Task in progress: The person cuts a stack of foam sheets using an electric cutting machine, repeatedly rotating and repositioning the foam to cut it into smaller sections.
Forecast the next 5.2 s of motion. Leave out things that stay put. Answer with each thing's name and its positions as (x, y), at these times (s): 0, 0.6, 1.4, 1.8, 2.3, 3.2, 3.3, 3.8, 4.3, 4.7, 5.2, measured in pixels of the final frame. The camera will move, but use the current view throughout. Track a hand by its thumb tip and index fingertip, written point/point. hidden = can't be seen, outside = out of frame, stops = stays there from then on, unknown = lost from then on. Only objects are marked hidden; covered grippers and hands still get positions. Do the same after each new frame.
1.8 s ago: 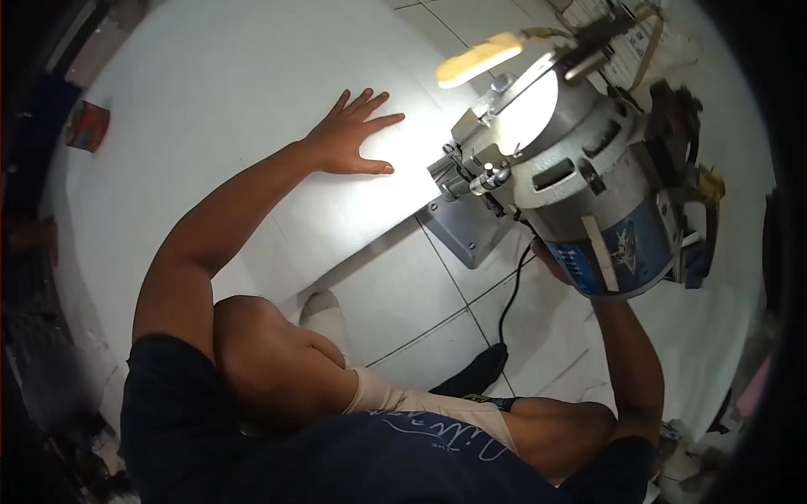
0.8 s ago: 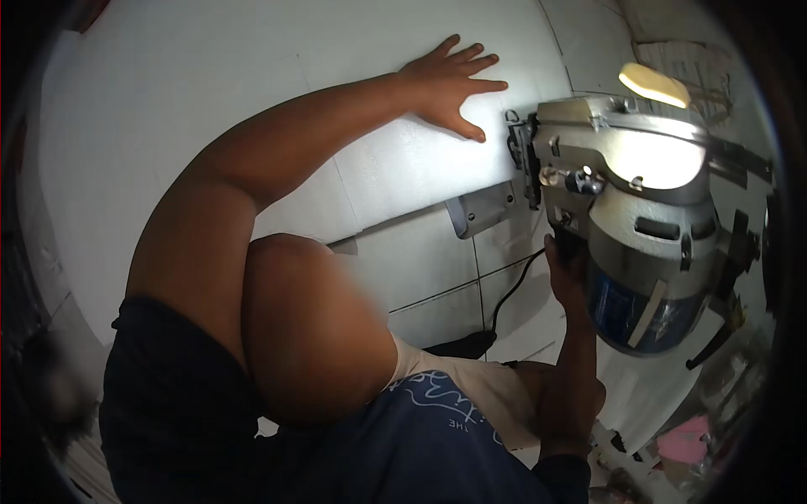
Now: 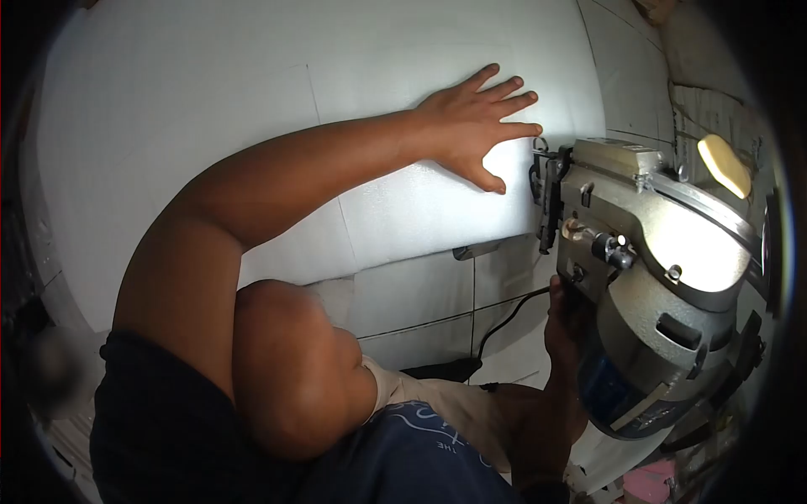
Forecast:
electric cutting machine: (649, 271) (650, 269) (653, 276) (656, 273) (661, 270) (658, 269) (660, 268) (661, 248) (660, 244) (661, 219) (639, 198)
left hand: (496, 182)/(535, 129) (482, 121)/(502, 54) unknown
right hand: (551, 280)/(572, 266) (551, 284)/(568, 267) (557, 279)/(576, 260) (558, 280)/(567, 270) (557, 273)/(560, 275) (553, 270)/(572, 255) (553, 268)/(573, 253) (557, 251)/(574, 241) (556, 252)/(570, 247) (546, 238)/(575, 227) (545, 242)/(553, 246)

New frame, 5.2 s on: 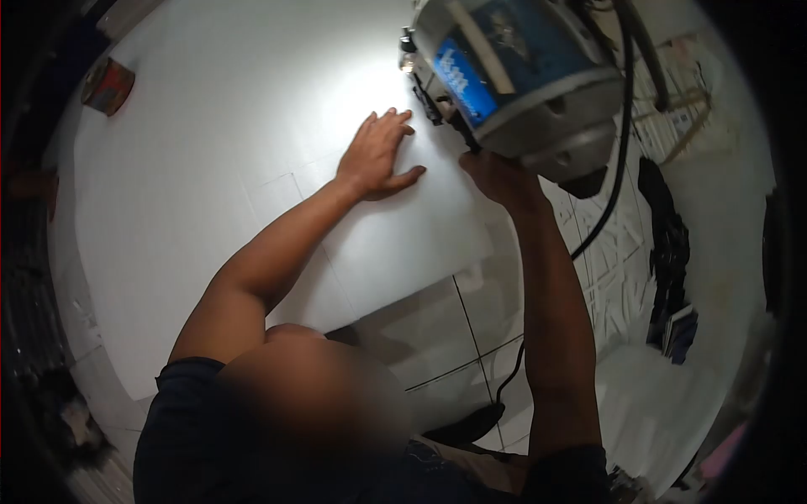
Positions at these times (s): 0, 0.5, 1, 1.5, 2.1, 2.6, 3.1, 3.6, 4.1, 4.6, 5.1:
electric cutting machine: (511, 69) (580, 210) (621, 314) (642, 278) (636, 241) (646, 241) stops
left hand: (418, 167)/(409, 128) (416, 166)/(404, 129) (411, 161)/(407, 125) (409, 161)/(405, 131) (538, 148)/(523, 124) (464, 116)/(446, 84) (464, 119)/(446, 87) unknown
right hand: (470, 156)/(484, 161) (520, 279)/(540, 246) (578, 350)/(587, 339) (605, 300)/(617, 295) (605, 264)/(608, 266) (522, 211)/(504, 217) (537, 181)/(505, 188) (523, 188)/(502, 202) (512, 181)/(501, 191) (507, 190)/(500, 189) (515, 190)/(507, 201)

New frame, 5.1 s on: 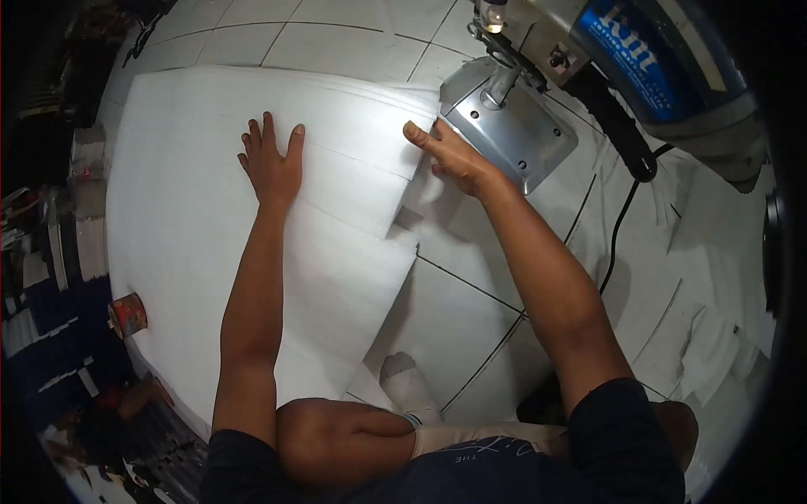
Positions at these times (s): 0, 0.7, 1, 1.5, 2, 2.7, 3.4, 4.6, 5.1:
electric cutting machine: (612, 63) (612, 63) (612, 63) (612, 63) (615, 35) (594, 10) outside outside outside
cut section of white foam sheets: (366, 154) (444, 199) stops
left hand: (301, 128)/(265, 116) (255, 156)/(225, 138) (302, 241)/(255, 217) (269, 212)/(234, 196) (294, 194)/(252, 176) (342, 221)/(299, 195) (387, 239)/(348, 210) (405, 235)/(346, 237) (409, 230)/(345, 234)
right hand: (397, 135)/(430, 127) (409, 160)/(439, 146) (383, 252)/(402, 219) (530, 284)/(541, 256) (607, 149)/(619, 109) (590, 119)/(603, 84) (575, 66)/(565, 37) (469, 16)/(448, 1) (470, 17)/(449, 2)

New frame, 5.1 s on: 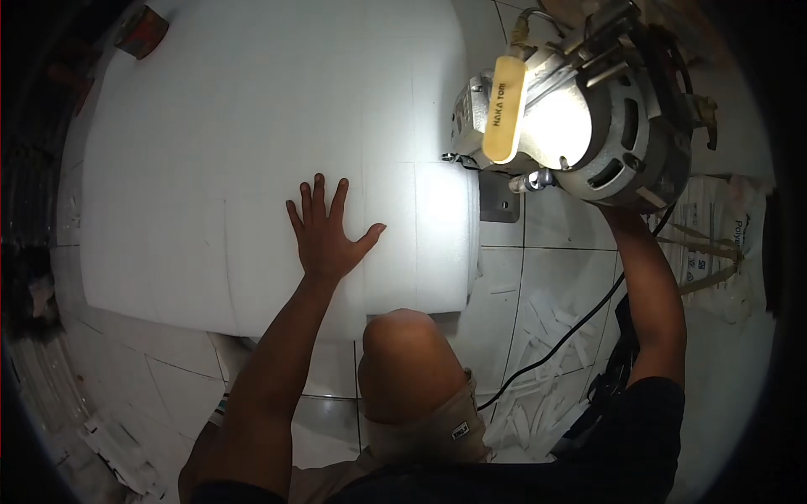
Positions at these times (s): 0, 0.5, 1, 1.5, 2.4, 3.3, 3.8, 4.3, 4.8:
electric cutting machine: (580, 126) (577, 122) (580, 127) (586, 118) (569, 119) (548, 113) (513, 103) (501, 106) (484, 105)
left hand: (376, 227)/(341, 180) (383, 225)/(346, 177) (381, 227)/(345, 181) (385, 227)/(348, 181) (369, 256)/(342, 200) unknown
right hand: (567, 173)/(570, 152) (563, 173)/(565, 151) (559, 173)/(559, 151) (569, 166)/(573, 147) (550, 167)/(548, 144) (543, 165)/(548, 159) (514, 158)/(522, 155) (515, 157)/(512, 152) (502, 159)/(499, 149)

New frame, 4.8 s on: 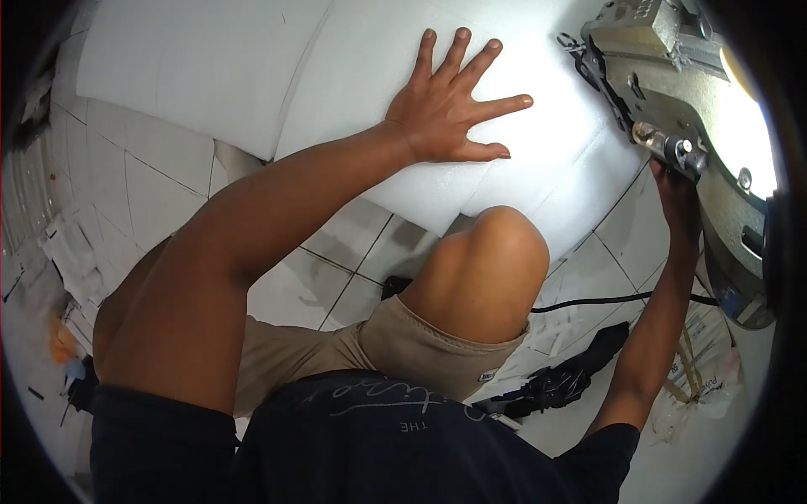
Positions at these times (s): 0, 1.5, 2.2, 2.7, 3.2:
electric cutting machine: (700, 126) (704, 113) (723, 166) (549, 45) (549, 45)
cut section of white foam sheets: (557, 157) (557, 157) (557, 157) (557, 157) (515, 172)
left hand: (501, 156)/(529, 107) (499, 158)/(526, 99) (500, 153)/(529, 95) (493, 146)/(514, 91) (443, 165)/(467, 130)
right hand: (655, 160)/(660, 151) (650, 132)/(654, 129) (639, 130)/(659, 130) (535, 285)/(551, 266) (518, 242)/(505, 214)

